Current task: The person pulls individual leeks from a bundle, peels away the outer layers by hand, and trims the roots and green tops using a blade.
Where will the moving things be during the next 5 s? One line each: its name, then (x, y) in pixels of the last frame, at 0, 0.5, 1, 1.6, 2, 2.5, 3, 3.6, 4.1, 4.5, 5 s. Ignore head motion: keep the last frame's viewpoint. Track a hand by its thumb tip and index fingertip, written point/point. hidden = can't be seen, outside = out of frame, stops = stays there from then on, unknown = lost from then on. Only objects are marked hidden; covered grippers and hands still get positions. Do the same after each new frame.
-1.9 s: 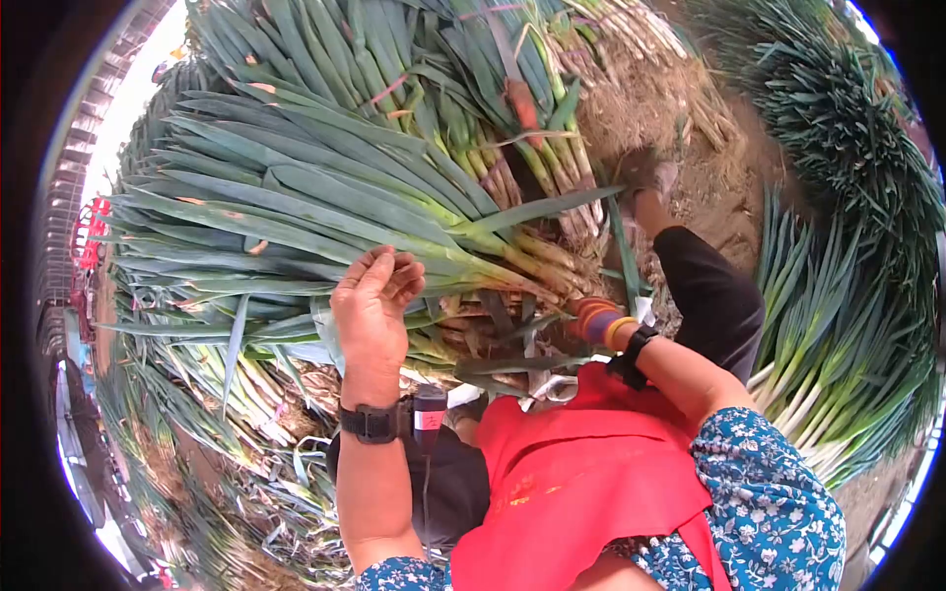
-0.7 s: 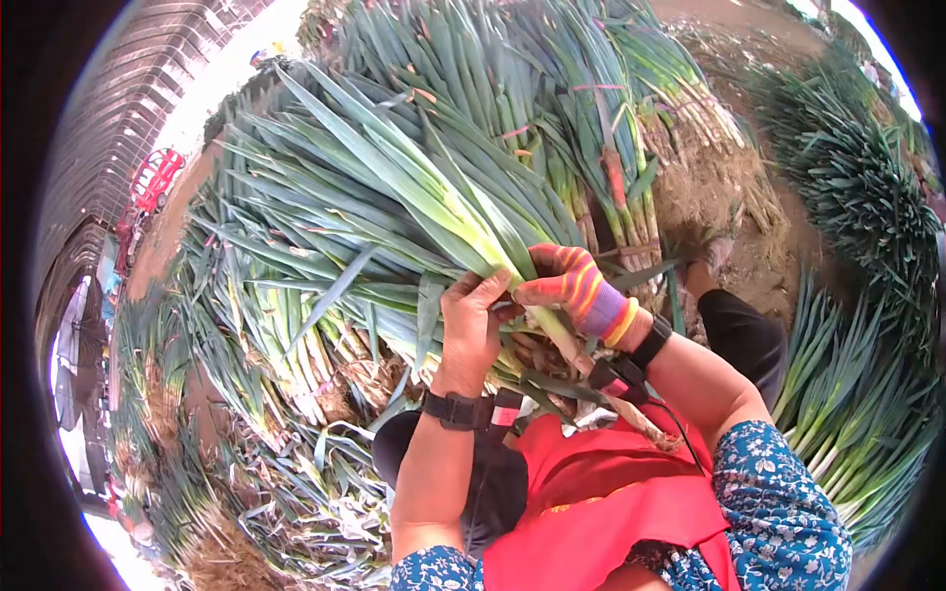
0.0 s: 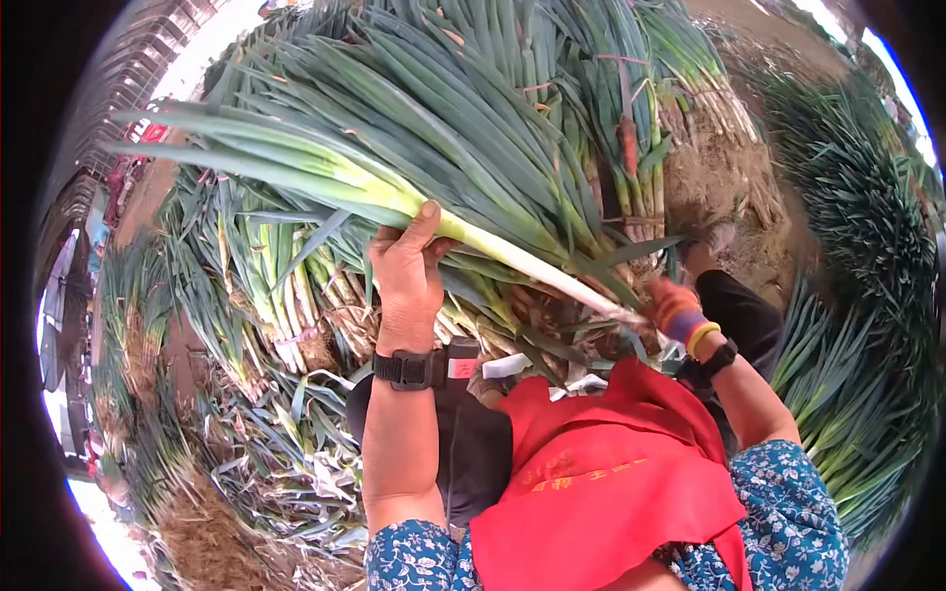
slender leek: (406, 204) (430, 211) (426, 207) (363, 234) (369, 244) (366, 247) (362, 263) (395, 246) (401, 232) (418, 231) (409, 226)
left hand: (428, 204)/(422, 200) (465, 201)/(464, 214) (459, 205)/(454, 208) (367, 203)/(370, 223) (329, 208)/(353, 212) (314, 211)/(361, 202) (287, 224)/(337, 207) (406, 201)/(418, 228) (415, 204)/(438, 212) (430, 200)/(440, 218) (421, 192)/(429, 214)
right hand: (645, 311)/(648, 286) (544, 311)/(546, 304) (542, 300)/(541, 284) (645, 315)/(646, 313) (612, 354)/(597, 361) (588, 314)/(578, 297) (567, 363)/(562, 353) (482, 282)/(487, 229) (579, 339)/(584, 313) (573, 342)/(590, 324) (608, 370)/(605, 342)

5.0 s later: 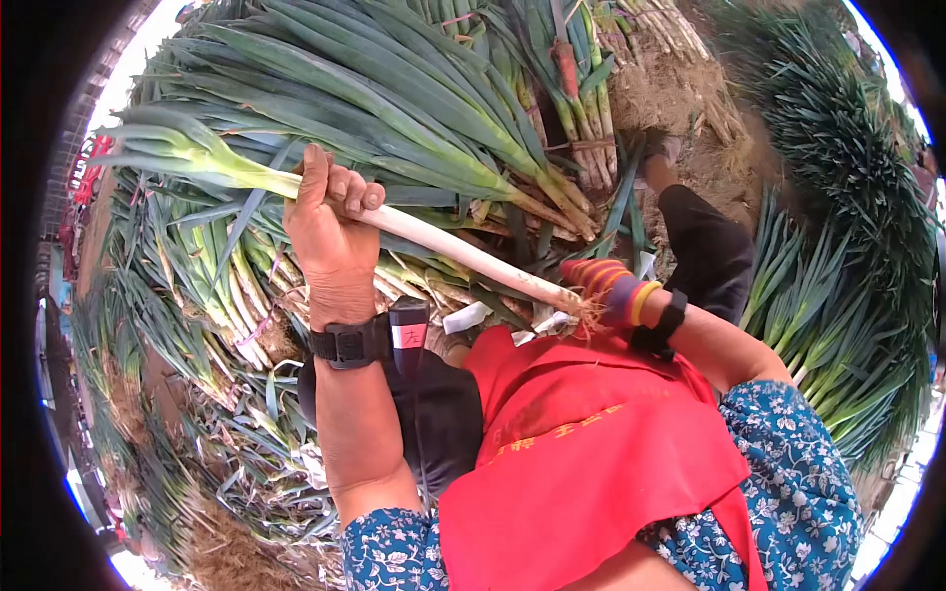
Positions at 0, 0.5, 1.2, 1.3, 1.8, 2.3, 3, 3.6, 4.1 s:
slender leek: (303, 188) (343, 179) (370, 162) (382, 149) (510, 92) (783, 166) hidden hidden hidden
thick leek with broad leaves: (466, 174) (466, 174) (466, 174) (466, 174) (466, 174) (466, 174) (447, 155) (458, 95) (457, 118)
left hand: (310, 146)/(323, 168) (368, 141)/(370, 158) (392, 128)/(397, 153) (419, 123)/(419, 149) (554, 176)/(545, 187) (626, 324)/(625, 309) (526, 169)/(526, 172) (476, 133)/(474, 95) (480, 133)/(459, 103)
right hand: (573, 308)/(565, 277) (499, 262)/(493, 215) (605, 251)/(612, 198) (555, 278)/(559, 232) (570, 166)/(538, 150) (783, 163)/(780, 167) (547, 202)/(557, 182) (515, 185)/(534, 148) (516, 191)/(512, 139)

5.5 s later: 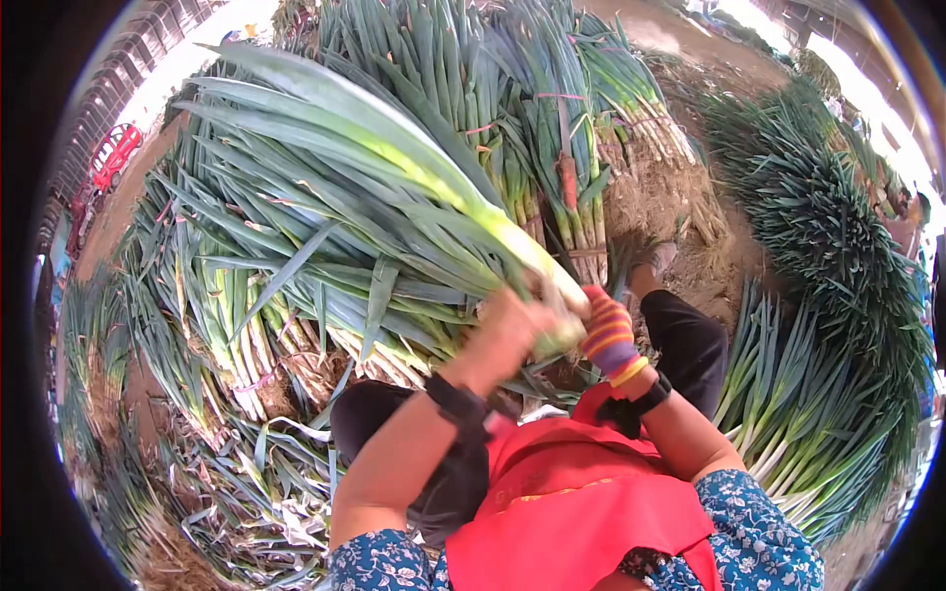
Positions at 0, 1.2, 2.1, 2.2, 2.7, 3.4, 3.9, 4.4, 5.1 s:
thick leek with broad leaves: (480, 214) (438, 285) (392, 280) (395, 277) (289, 291) (338, 279) (355, 282) (362, 268) (358, 282)
left hand: (554, 314)/(555, 308) (466, 277)/(476, 267) (409, 259)/(408, 260) (421, 263)/(413, 264) (299, 269)/(292, 274) (381, 263)/(390, 279) (400, 265)/(404, 271) (418, 267)/(418, 273) (402, 274)/(409, 279)
right hand: (564, 315)/(575, 296) (506, 321)/(513, 317) (500, 326)/(494, 309) (508, 296)/(506, 296) (601, 364)/(604, 348) (513, 343)/(506, 336) (506, 329)/(511, 324) (585, 339)/(593, 339) (506, 327)/(509, 324)

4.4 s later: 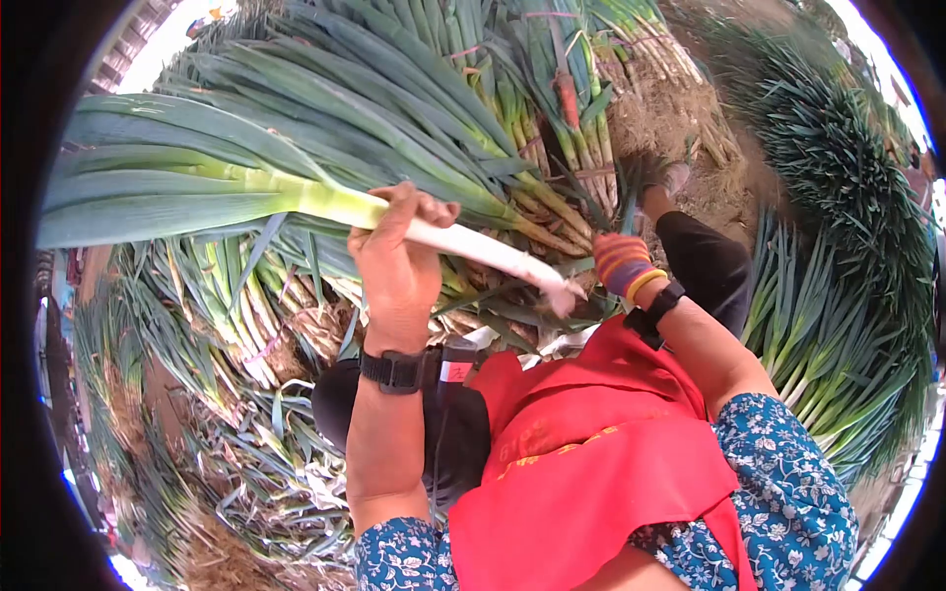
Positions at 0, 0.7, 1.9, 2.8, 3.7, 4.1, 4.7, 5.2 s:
thick leek with broad leaves: (337, 202) (333, 210) (270, 255) (293, 236) (290, 237) (503, 119) hidden hidden
thick leek with brown-tipped leaf: hidden hidden hidden hidden hidden (500, 171) (500, 171) (453, 143)
left hand: (397, 188)/(398, 195) (379, 199)/(388, 204) (297, 213)/(303, 227) (336, 206)/(332, 211) (329, 208)/(317, 217) (539, 197)/(532, 187) (462, 202)/(463, 201) (486, 221)/(479, 220)
right hand: (600, 262)/(609, 262) (511, 252)/(514, 248) (592, 268)/(599, 246) (524, 251)/(515, 202) (622, 259)/(625, 238) (624, 241)/(634, 215) (703, 255)/(713, 241) (515, 240)/(519, 224)

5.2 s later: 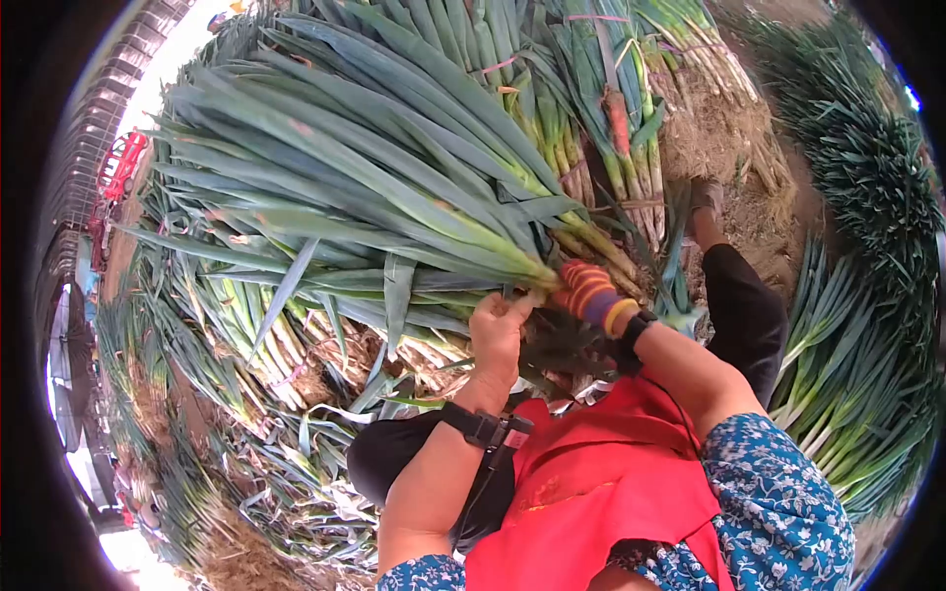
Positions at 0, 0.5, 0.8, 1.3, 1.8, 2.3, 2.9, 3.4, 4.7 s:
thick leek with brown-tipped leaf: (488, 248) (434, 393) outside (476, 530) (377, 497) (362, 437) (401, 479) outside (396, 545)
left hand: (525, 296)/(518, 292) (458, 303)/(439, 282) (596, 412)/(594, 388) (483, 319)/(472, 283) (427, 332)/(410, 307) (369, 343)/(354, 311) (468, 298)/(478, 272) (505, 335)/(505, 280) (427, 364)/(423, 348)
right hand: (556, 296)/(560, 277) (550, 397)/(545, 362) (575, 331)/(573, 304) (559, 398)/(549, 347) (524, 427)/(513, 404) (656, 358)/(659, 328) (558, 371)/(575, 332) (571, 402)/(573, 372) (576, 333)/(577, 326)

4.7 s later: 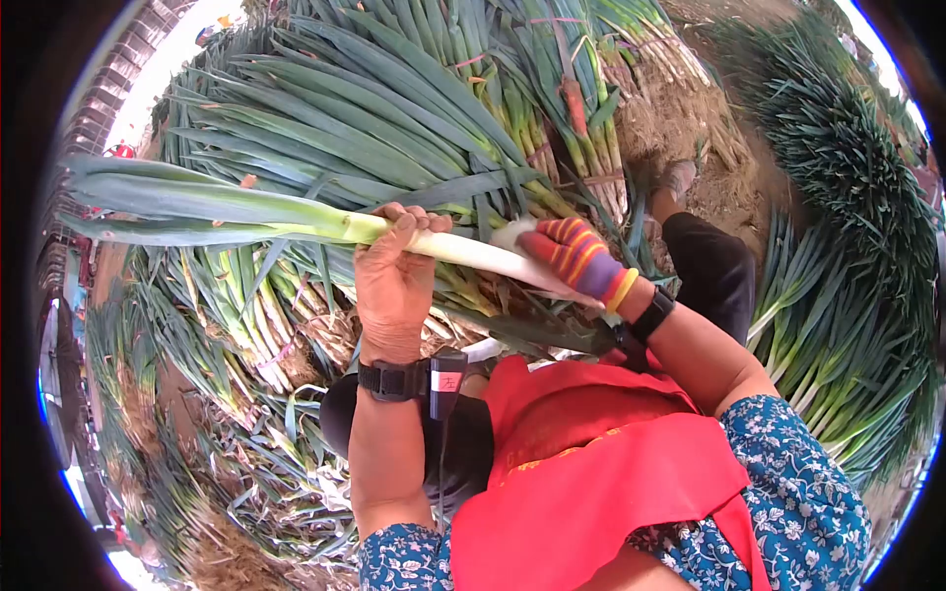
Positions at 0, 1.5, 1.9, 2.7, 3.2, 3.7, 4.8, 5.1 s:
thick leek with brown-tipped leaf: (362, 228) (363, 238) (375, 235) (372, 213) (342, 220) (402, 192) (438, 161) (442, 160)
left hand: (403, 220)/(402, 214) (371, 227)/(378, 216) (379, 227)/(383, 211) (402, 220)/(397, 199) (367, 216)/(362, 218) (460, 215)/(452, 212) (463, 185)/(470, 184) (480, 193)/(477, 191)
right hand: (532, 244)/(534, 243) (498, 278)/(494, 248) (530, 258)/(529, 231) (429, 250)/(414, 226) (562, 265)/(561, 241) (416, 233)/(411, 176) (543, 290)/(555, 269) (549, 287)/(560, 267)

